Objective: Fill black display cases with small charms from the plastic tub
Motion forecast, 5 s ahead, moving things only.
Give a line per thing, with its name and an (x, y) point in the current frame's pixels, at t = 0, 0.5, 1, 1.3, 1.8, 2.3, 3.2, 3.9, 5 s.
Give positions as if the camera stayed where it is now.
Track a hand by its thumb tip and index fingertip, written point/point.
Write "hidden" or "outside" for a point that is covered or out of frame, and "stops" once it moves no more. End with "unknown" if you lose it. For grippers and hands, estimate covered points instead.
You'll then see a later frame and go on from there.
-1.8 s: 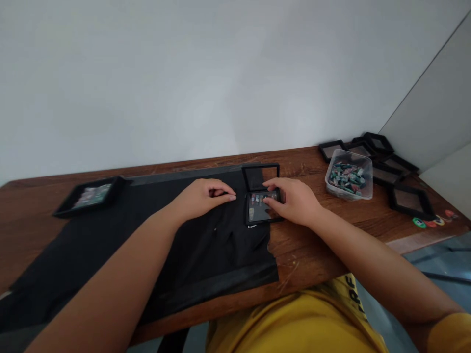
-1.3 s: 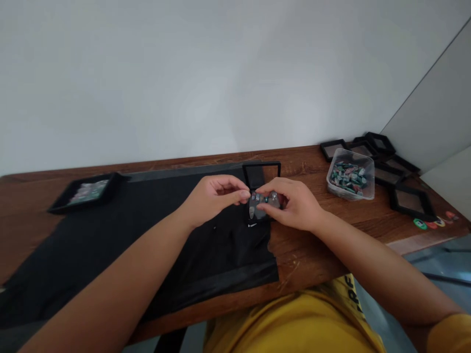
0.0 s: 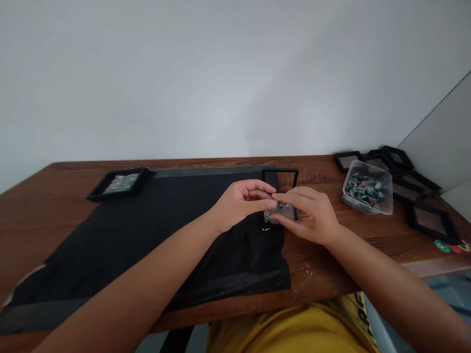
pale grey nail-shaped charm: (276, 201) (250, 180) (255, 184) (258, 186) (263, 190) (278, 202) hidden hidden (279, 196)
left hand: (277, 206)/(274, 194) (252, 178)/(250, 173) (262, 202)/(264, 194) (264, 198)/(265, 195) (263, 186)/(261, 190) (283, 202)/(276, 208) (263, 196)/(261, 195) (250, 193)/(247, 191) (281, 202)/(279, 185)
right hand: (272, 214)/(271, 199) (278, 201)/(278, 194) (279, 203)/(278, 196) (279, 204)/(278, 197) (280, 202)/(279, 195) (277, 208)/(275, 202) (279, 207)/(279, 205) (307, 177)/(311, 185) (294, 194)/(301, 196)

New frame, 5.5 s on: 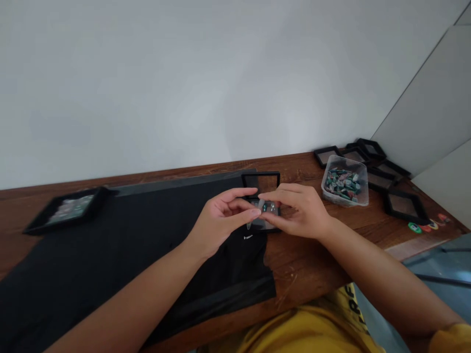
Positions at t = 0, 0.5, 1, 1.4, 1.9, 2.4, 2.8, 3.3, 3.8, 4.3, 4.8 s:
pale grey nail-shaped charm: (261, 204) (259, 205) (260, 219) (259, 219) (254, 220) (254, 222) (254, 223) hidden hidden hidden (255, 221)
left hand: (261, 211)/(258, 192) (259, 211)/(258, 193) (235, 189)/(234, 183) (242, 195)/(240, 182) (243, 196)/(241, 185) (243, 196)/(242, 187) (248, 215)/(244, 218) (255, 220)/(257, 219) (259, 222)/(260, 216) (259, 223)/(258, 218) (251, 212)/(252, 210)
right hand: (259, 215)/(257, 200) (259, 215)/(255, 199) (261, 230)/(260, 218) (260, 229)/(259, 216) (259, 228)/(254, 217) (258, 229)/(255, 224) (258, 230)/(255, 224) (259, 231)/(256, 228) (267, 219)/(264, 218) (329, 156)/(330, 156) (335, 182)/(329, 175)

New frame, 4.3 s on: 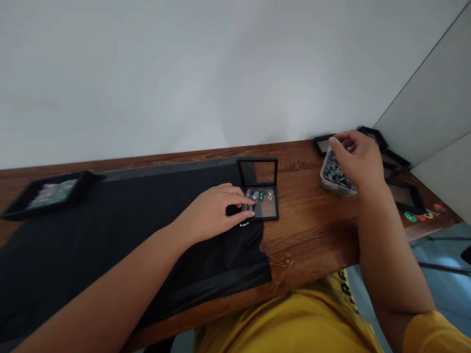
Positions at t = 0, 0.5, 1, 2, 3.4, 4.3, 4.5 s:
gold-accented nail-shaped charm: hidden hidden (325, 151) (281, 180) (260, 199) stops
left hand: (255, 211)/(255, 206) (247, 200)/(248, 197) (246, 196)/(247, 194) (253, 199)/(256, 186) (259, 199)/(257, 200) (259, 202)/(258, 205) (258, 203)/(257, 205)
right hand: (330, 143)/(331, 144) (334, 171)/(328, 164) (325, 155)/(321, 146) (278, 187)/(273, 179) (259, 207)/(255, 196) (260, 202)/(262, 192) (262, 202)/(263, 191)

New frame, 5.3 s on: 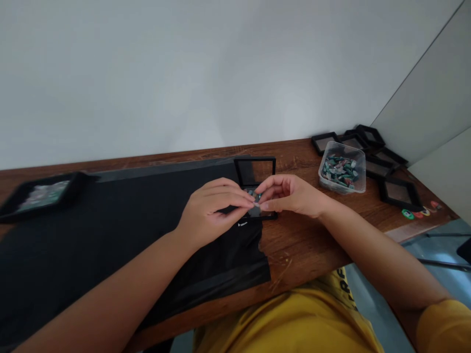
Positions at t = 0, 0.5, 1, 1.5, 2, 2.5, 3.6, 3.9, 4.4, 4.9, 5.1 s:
pale pink nail-shaped charm: hidden hidden hidden (257, 204) (258, 208) (259, 210) (259, 212) stops
left hand: (255, 202)/(253, 207) (252, 200)/(255, 206) (255, 203)/(258, 204) (256, 203)/(253, 202) (261, 213)/(254, 209) stops

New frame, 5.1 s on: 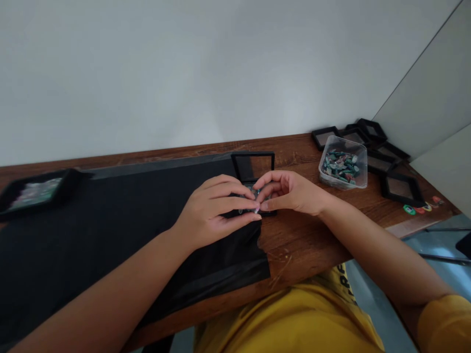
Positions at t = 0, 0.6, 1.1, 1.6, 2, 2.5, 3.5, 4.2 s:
pale pink nail-shaped charm: (256, 211) (256, 211) (256, 211) (256, 212) (256, 213) (257, 214) (257, 214) (252, 222)
left hand: (260, 211)/(257, 208) (261, 214)/(257, 207) (260, 213)/(257, 207) (261, 214)/(256, 208) (261, 215)/(256, 208) (262, 215)/(257, 207) (262, 217)/(256, 211) (257, 212)/(247, 211)

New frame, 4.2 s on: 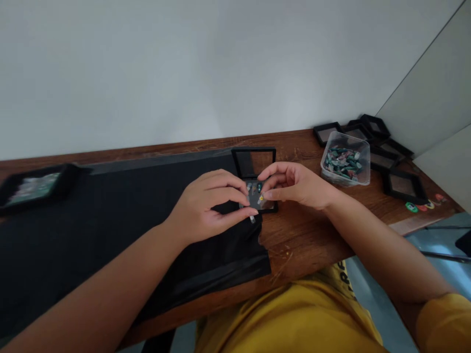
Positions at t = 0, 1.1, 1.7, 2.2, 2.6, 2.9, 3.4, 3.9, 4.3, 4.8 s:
pale pink nail-shaped charm: (252, 219) hidden (252, 207) (252, 193) (254, 192) (254, 190) (265, 194) (263, 200) (262, 198) (265, 195)
left hand: (258, 209)/(248, 207) (249, 217)/(252, 224) (251, 207)/(248, 213) (257, 193)/(251, 197) (258, 193)/(251, 182) (257, 191)/(250, 179) (233, 174)/(232, 171) (240, 194)/(237, 193) (241, 203)/(240, 196) (241, 206)/(240, 198)
right hand: (263, 202)/(260, 181) (260, 196)/(250, 189) (261, 191)/(256, 182) (250, 204)/(254, 193) (249, 201)/(249, 194) (252, 195)/(245, 187) (264, 197)/(257, 187) (264, 208)/(254, 200) (265, 207)/(257, 200) (269, 199)/(264, 198)

